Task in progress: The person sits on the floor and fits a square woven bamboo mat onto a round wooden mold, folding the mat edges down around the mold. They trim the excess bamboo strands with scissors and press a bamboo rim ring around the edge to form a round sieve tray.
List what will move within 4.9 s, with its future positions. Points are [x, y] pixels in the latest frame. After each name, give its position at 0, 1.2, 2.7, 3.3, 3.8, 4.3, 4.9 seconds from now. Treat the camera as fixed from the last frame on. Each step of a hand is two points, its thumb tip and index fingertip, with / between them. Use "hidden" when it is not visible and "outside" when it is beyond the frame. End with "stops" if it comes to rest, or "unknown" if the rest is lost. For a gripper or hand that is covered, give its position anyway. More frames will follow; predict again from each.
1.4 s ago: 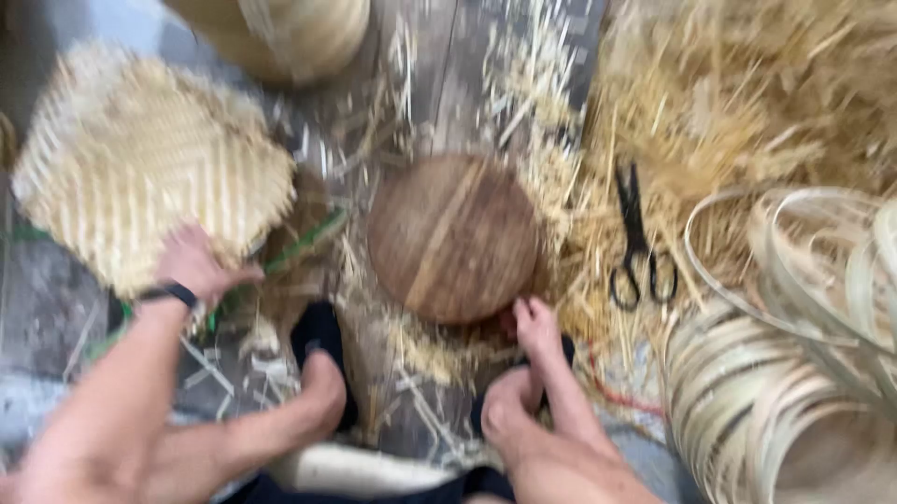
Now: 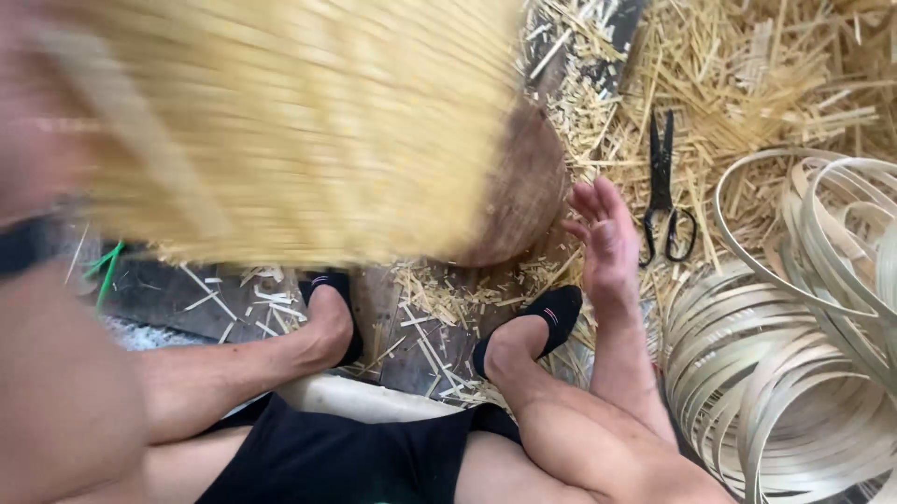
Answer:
square woven bamboo mat: [287, 119] [537, 204] [509, 199] stops
bamboo rim ring: hidden hidden [625, 203] [591, 115] [581, 111] [577, 115] [508, 175]
left hand: [255, 96]/[266, 103] [501, 282]/[504, 274] [421, 49]/[481, 21] [420, 64]/[442, 93] [397, 90]/[420, 135] [385, 154]/[419, 202] [378, 137]/[379, 112]
right hand: [596, 214]/[603, 180] [475, 225]/[499, 212] [732, 350]/[710, 331] [809, 146]/[737, 136] [749, 190]/[686, 186] [746, 209]/[684, 209] [623, 195]/[631, 172]

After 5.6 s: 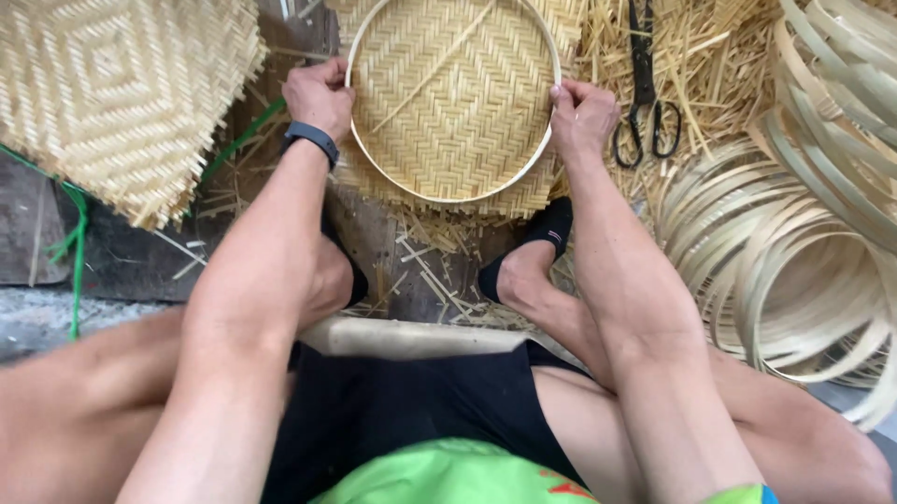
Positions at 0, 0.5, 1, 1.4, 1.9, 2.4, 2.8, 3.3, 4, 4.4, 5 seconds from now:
square woven bamboo mat: [451, 98] [451, 98] [451, 98] [474, 92] [472, 98] [464, 109] [456, 97] [446, 105] [473, 68] [448, 125] [457, 119]
round wooden mold: hidden hidden hidden hidden hidden hidden hidden hidden [468, 81] [446, 140] [448, 142]
bamboo rim ring: [453, 95] [453, 103] [460, 95] [465, 109] [468, 116] [458, 124] [449, 109] [442, 116] [468, 85] [446, 140] [448, 142]
left hand: [347, 90]/[350, 66] [357, 105]/[349, 90] outside outside outside/[461, 12] outside/[463, 4] outside/[379, 28] [354, 19]/[358, 70] [382, 46]/[350, 38] [427, 128]/[380, 85] [425, 150]/[384, 92]
right hand: [558, 89]/[561, 80] [556, 103]/[559, 100] [440, 172]/[454, 124] [403, 211]/[412, 172] [511, 11]/[508, 36] [543, 42]/[527, 80] [544, 40]/[526, 85] [550, 59]/[544, 86] [591, 54]/[580, 73] [476, 118]/[517, 80] [469, 133]/[497, 79]

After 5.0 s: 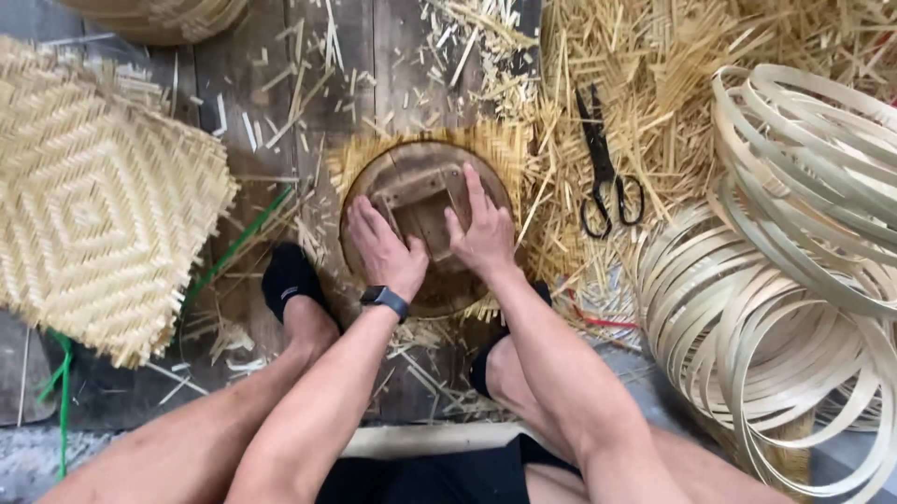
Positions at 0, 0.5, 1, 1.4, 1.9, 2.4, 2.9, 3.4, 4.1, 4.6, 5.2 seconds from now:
square woven bamboo mat: [429, 221] [436, 216] [425, 208] [418, 211] [428, 224] [422, 222] [423, 226] [410, 209] [416, 209] [412, 208] [412, 224]
round wooden mold: [428, 224] [428, 221] [423, 210] [418, 214] [428, 229] [420, 225] [420, 229] [406, 204] [413, 204] [414, 204] [415, 218]
bamboo rim ring: [428, 224] [428, 221] [423, 210] [418, 214] [428, 229] [420, 225] [420, 229] [406, 204] [413, 204] [414, 204] [416, 217]
black scissors: [603, 168] [603, 168] [603, 168] [603, 168] [603, 168] [601, 172] [591, 219] [511, 205] [536, 204] [528, 190] [510, 183]
left hand: [405, 232]/[356, 185] [432, 160]/[430, 128] [429, 148]/[425, 125] [343, 224]/[328, 221] [350, 227]/[333, 229] [323, 244]/[324, 257] [482, 230]/[433, 168] [481, 217]/[423, 174] [483, 234]/[435, 181] [475, 255]/[439, 193] [452, 285]/[446, 214]
right hand: [448, 210]/[471, 158] [473, 179]/[491, 171] [473, 172]/[493, 179] [441, 208]/[463, 155] [448, 220]/[470, 166] [618, 212]/[623, 200] [562, 260]/[587, 248] [511, 242]/[552, 240] [556, 234]/[570, 251] [553, 212]/[568, 227] [524, 219]/[558, 209]

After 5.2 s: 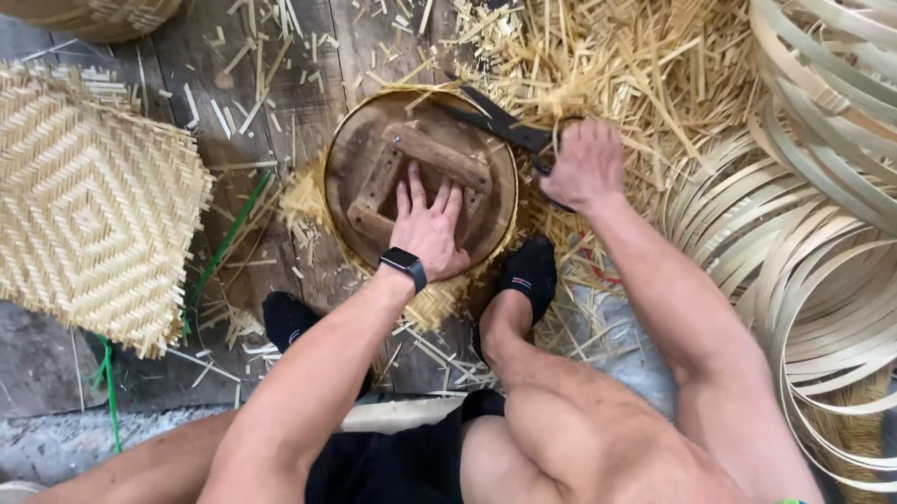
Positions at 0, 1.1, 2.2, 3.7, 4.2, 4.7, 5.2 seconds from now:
round wooden mold: [419, 186] [419, 185] [411, 190] [430, 202] stops
bamboo rim ring: [419, 186] [419, 185] [411, 190] [430, 202] stops
black scissors: [521, 134] [521, 130] [527, 140] [536, 146] [541, 144] [533, 147] [533, 140]
left hand: [465, 254]/[452, 178] [484, 200]/[410, 141] [478, 193]/[406, 161] [450, 271]/[457, 199] [430, 283]/[465, 214] [498, 235]/[450, 168] [468, 253]/[474, 177]
right hand: [547, 171]/[584, 156] [570, 144]/[580, 154] [585, 164]/[596, 178] [570, 154]/[598, 163] [565, 156]/[592, 159] [568, 164]/[597, 171] [572, 166]/[599, 161]

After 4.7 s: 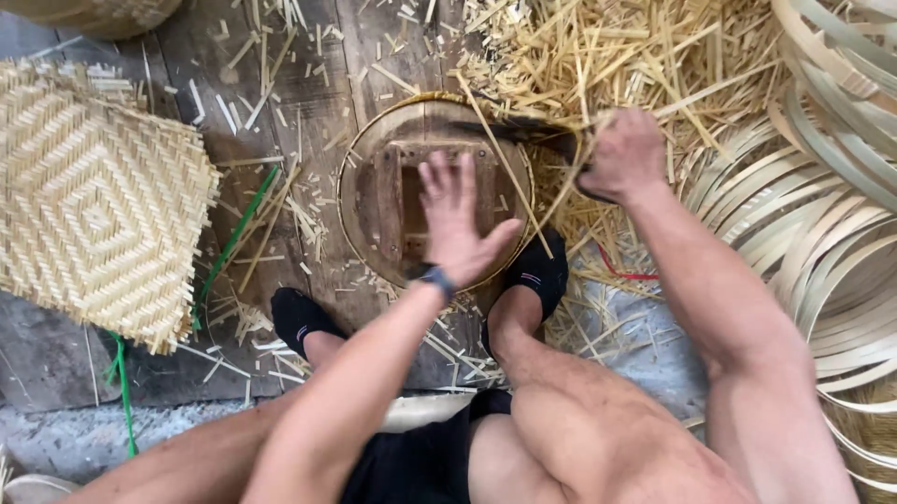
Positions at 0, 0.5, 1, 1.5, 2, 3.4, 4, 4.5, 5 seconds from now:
square woven bamboo mat: [436, 190] [439, 192] [436, 195] [437, 197] [442, 196] [436, 200] [442, 146] stops
round wooden mold: [436, 193] [439, 192] [436, 195] [437, 197] [445, 199] [437, 203] [441, 148] [444, 155] [421, 141]
bamboo rim ring: [436, 193] [439, 192] [436, 195] [437, 197] [442, 196] [436, 200] [442, 146] stops
black scissors: [547, 134] [547, 127] [545, 131] [530, 135] [646, 85] stops
left hand: [509, 226]/[460, 156] [479, 244]/[484, 166] [464, 263]/[491, 191] [465, 264]/[490, 193] [479, 106]/[469, 114] [361, 146]/[353, 140] [391, 218]/[383, 219] [388, 234]/[383, 232] [360, 223]/[324, 190]
right hand: [583, 152]/[614, 159] [587, 154]/[616, 148] [607, 136]/[616, 156] [585, 166]/[600, 166] [623, 165]/[651, 141] [526, 215]/[539, 204] [533, 188]/[539, 184] [527, 187]/[544, 169] [452, 109]/[442, 129]

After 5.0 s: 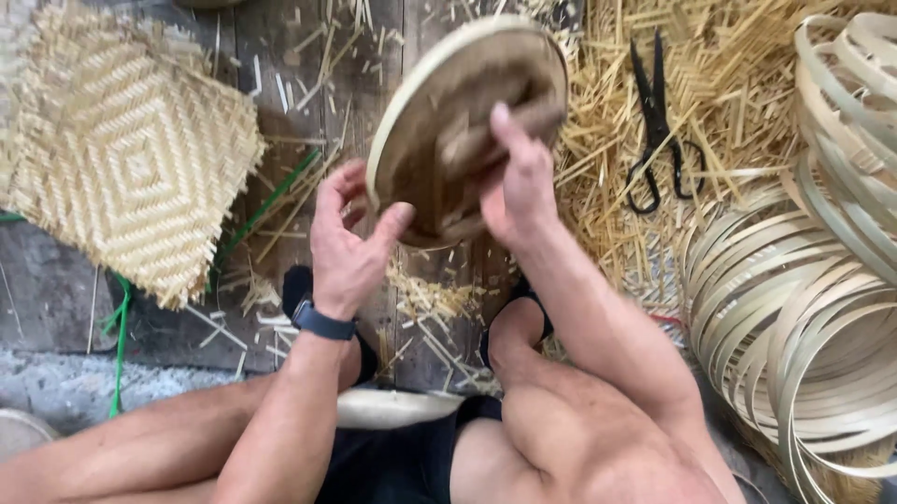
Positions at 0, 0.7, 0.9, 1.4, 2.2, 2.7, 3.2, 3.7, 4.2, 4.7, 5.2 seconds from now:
square woven bamboo mat: [465, 165] [462, 162] [456, 192] hidden hidden hidden hidden hidden hidden hidden hidden
round wooden mold: [469, 136] [629, 189] [667, 204] [561, 213] [389, 194] stops
bamboo rim ring: [465, 165] [462, 162] [456, 192] hidden hidden hidden hidden hidden hidden hidden hidden
square woven bamboo mat: [143, 168] [143, 168] [143, 168] [143, 168] [143, 168] [143, 168] [143, 168] [143, 168] [123, 157] [129, 155] outside
left hand: [394, 207]/[367, 173] [407, 225]/[417, 231] [429, 265]/[434, 260] [459, 175]/[479, 204] [484, 202]/[510, 140] [482, 200]/[517, 140] [486, 197]/[516, 140] [468, 172]/[480, 116] [184, 192]/[191, 187] [207, 183]/[132, 145] [203, 166]/[193, 163]
right hand: [497, 116]/[481, 134] [731, 209]/[682, 169] [769, 241]/[726, 190] [666, 218]/[619, 177] [426, 231]/[391, 213] [412, 292]/[363, 248] [426, 284]/[369, 242] [555, 159]/[565, 151] [533, 192]/[550, 179] [547, 184]/[544, 182] [557, 185]/[552, 184]

